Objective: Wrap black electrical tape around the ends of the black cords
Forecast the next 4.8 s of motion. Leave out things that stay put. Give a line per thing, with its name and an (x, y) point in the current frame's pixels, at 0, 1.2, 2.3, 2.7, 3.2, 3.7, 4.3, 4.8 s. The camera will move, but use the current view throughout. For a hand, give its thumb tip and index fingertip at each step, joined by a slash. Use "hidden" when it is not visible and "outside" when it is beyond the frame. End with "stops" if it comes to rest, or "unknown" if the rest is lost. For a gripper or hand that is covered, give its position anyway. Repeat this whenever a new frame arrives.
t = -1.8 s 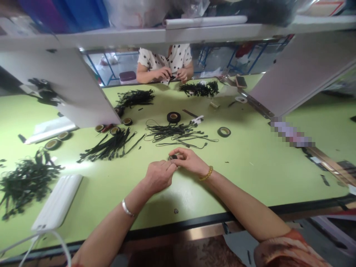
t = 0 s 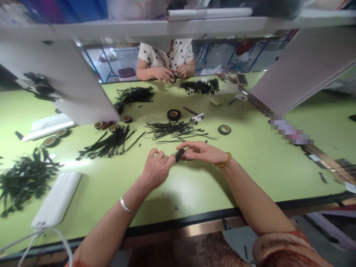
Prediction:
black electrical tape roll: (180, 155) (174, 153) (176, 164) (176, 155) (177, 160) (179, 154) (182, 157) (179, 159)
black cord: (174, 158) (170, 159) (171, 158) (172, 157) (177, 160) (183, 163) (174, 155) (181, 162)
left hand: (169, 160)/(171, 160) (168, 160)/(169, 164) (172, 162)/(169, 164) (164, 160)/(169, 161) (173, 164)/(172, 168) (178, 167)/(174, 170) (174, 157)/(170, 162) (175, 166)/(171, 170)
right hand: (184, 157)/(177, 151) (174, 157)/(177, 148) (177, 158)/(183, 164) (176, 159)/(181, 164) (176, 158)/(177, 155) (176, 151)/(186, 144) (182, 162)/(187, 155) (180, 151)/(181, 149)

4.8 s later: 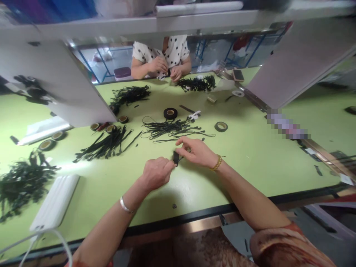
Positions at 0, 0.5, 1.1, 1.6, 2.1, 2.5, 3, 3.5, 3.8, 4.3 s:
black electrical tape roll: (176, 157) (177, 149) (167, 151) (170, 150) (174, 154) (175, 148) (171, 163) (172, 156) (175, 149) (172, 158)
black cord: (178, 161) (177, 158) (169, 152) (173, 154) (171, 155) (170, 155) (170, 155) (173, 157) (174, 158) (164, 153)
left hand: (172, 165)/(168, 169) (173, 163)/(170, 169) (171, 156)/(165, 163) (167, 157)/(166, 157) (173, 164)/(170, 168) (168, 158)/(167, 164) (169, 155)/(165, 158) (174, 163)/(169, 167) (172, 161)/(170, 165) (167, 150)/(160, 159)
right hand: (177, 150)/(177, 148) (175, 149)/(184, 143) (178, 147)/(180, 147) (172, 157)/(178, 161) (171, 156)/(174, 150) (178, 152)/(184, 143) (182, 144)/(184, 143) (169, 156)/(172, 151) (174, 149)/(183, 143) (176, 159)/(181, 155)

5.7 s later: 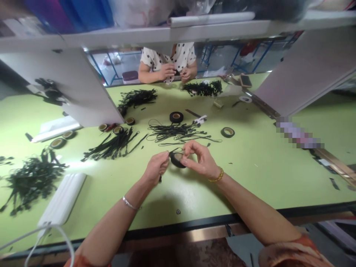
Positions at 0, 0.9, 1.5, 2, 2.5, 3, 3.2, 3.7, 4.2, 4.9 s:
black electrical tape roll: (178, 159) (182, 154) (178, 159) (180, 155) (178, 155) (173, 158) (174, 156) (173, 158) (175, 159) (182, 153)
black cord: (169, 154) (181, 167) (170, 152) (172, 155) (173, 159) (166, 156) (168, 152) (169, 155) (171, 157) (179, 163)
left hand: (171, 153)/(164, 163) (180, 169)/(174, 174) (172, 153)/(167, 162) (176, 164)/(177, 168) (171, 158)/(171, 166) (168, 150)/(164, 160) (171, 152)/(167, 157) (170, 154)/(166, 160) (169, 154)/(166, 163) (178, 166)/(179, 172)
right hand: (181, 160)/(187, 158) (180, 152)/(189, 145) (179, 153)/(181, 155) (176, 154)/(180, 147) (182, 154)/(190, 153) (174, 166)/(180, 158) (176, 164)/(180, 152) (172, 163)/(177, 158) (170, 161)/(177, 159) (180, 151)/(185, 143)

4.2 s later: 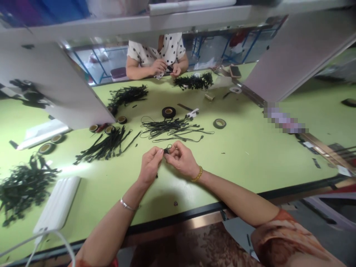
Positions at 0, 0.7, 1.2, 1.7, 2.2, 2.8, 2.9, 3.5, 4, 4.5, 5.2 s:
black electrical tape roll: (168, 154) (175, 148) (168, 149) (169, 151) (172, 152) (169, 150) (168, 150) (168, 158) (172, 165) (174, 164) (172, 160)
black cord: (164, 152) (173, 157) (161, 151) (164, 150) (170, 157) (165, 157) (164, 156) (162, 152) (164, 154) (168, 155) (168, 154)
left hand: (162, 149)/(160, 159) (173, 160)/(173, 166) (161, 146)/(160, 155) (166, 150)/(164, 155) (171, 159)/(173, 160) (169, 160)/(169, 161) (167, 157)/(166, 160) (161, 154)/(163, 152) (165, 157)/(164, 158) (167, 154)/(163, 161) (165, 154)/(163, 164)
right hand: (164, 157)/(171, 154) (172, 146)/(177, 138) (172, 151)/(176, 145) (170, 155)/(168, 145) (167, 151)/(169, 148) (170, 149)/(175, 144) (169, 150)/(175, 146) (165, 152)/(165, 155) (164, 158)/(168, 159) (164, 159)/(170, 160) (166, 159)/(173, 161)

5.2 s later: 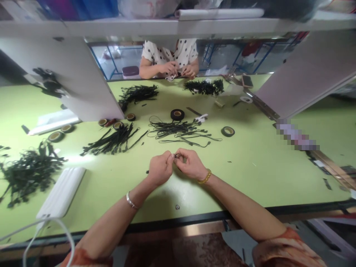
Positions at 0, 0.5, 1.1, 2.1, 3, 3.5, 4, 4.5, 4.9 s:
black electrical tape roll: (178, 162) (178, 163) (174, 158) (176, 155) stops
black cord: (175, 156) (176, 156) (166, 151) (174, 153) (181, 152) (176, 150) (127, 140) (123, 139) hidden
black cord: (172, 142) (172, 142) (172, 142) (172, 142) (172, 142) (172, 142) (172, 142) (178, 145) (183, 139)
left hand: (172, 156)/(169, 165) (173, 157)/(170, 166) (168, 145)/(168, 155) (177, 152)/(176, 163) (178, 160)/(175, 162) (172, 156)/(175, 155) (145, 144)/(142, 142) (159, 148)/(159, 145) (168, 151)/(170, 150)
right hand: (173, 160)/(179, 164) (176, 158)/(177, 162) (173, 157)/(172, 158) (178, 151)/(177, 151) (190, 138)/(195, 144) (186, 142)/(188, 141) (187, 141)/(186, 141) (184, 144)/(185, 146) (184, 139)/(188, 144)

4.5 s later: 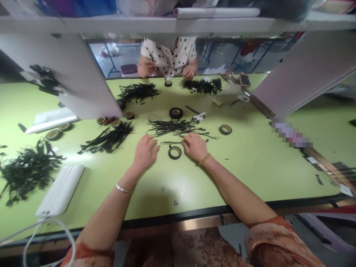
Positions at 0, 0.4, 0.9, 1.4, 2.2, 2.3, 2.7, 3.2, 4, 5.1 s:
black cord: (176, 142) (182, 136) (175, 142) (184, 143) (164, 139) (165, 139) (170, 142) (173, 141) (174, 141) (191, 151)
left hand: (158, 146)/(158, 142) (167, 149)/(168, 148) (177, 155)/(176, 147) (185, 163)/(177, 156) (162, 147)/(163, 144) (162, 147)/(163, 144) (167, 149)/(165, 145) (168, 148)/(165, 145) (168, 147)/(166, 145) (175, 160)/(168, 154)
right hand: (183, 142)/(184, 144) (183, 137)/(186, 142) (174, 147)/(177, 147) (177, 145)/(181, 146) (174, 152)/(175, 154) (174, 152)/(174, 154) (173, 152)/(175, 155) (173, 153)/(176, 155) (172, 154)/(175, 156) (201, 131)/(181, 148)

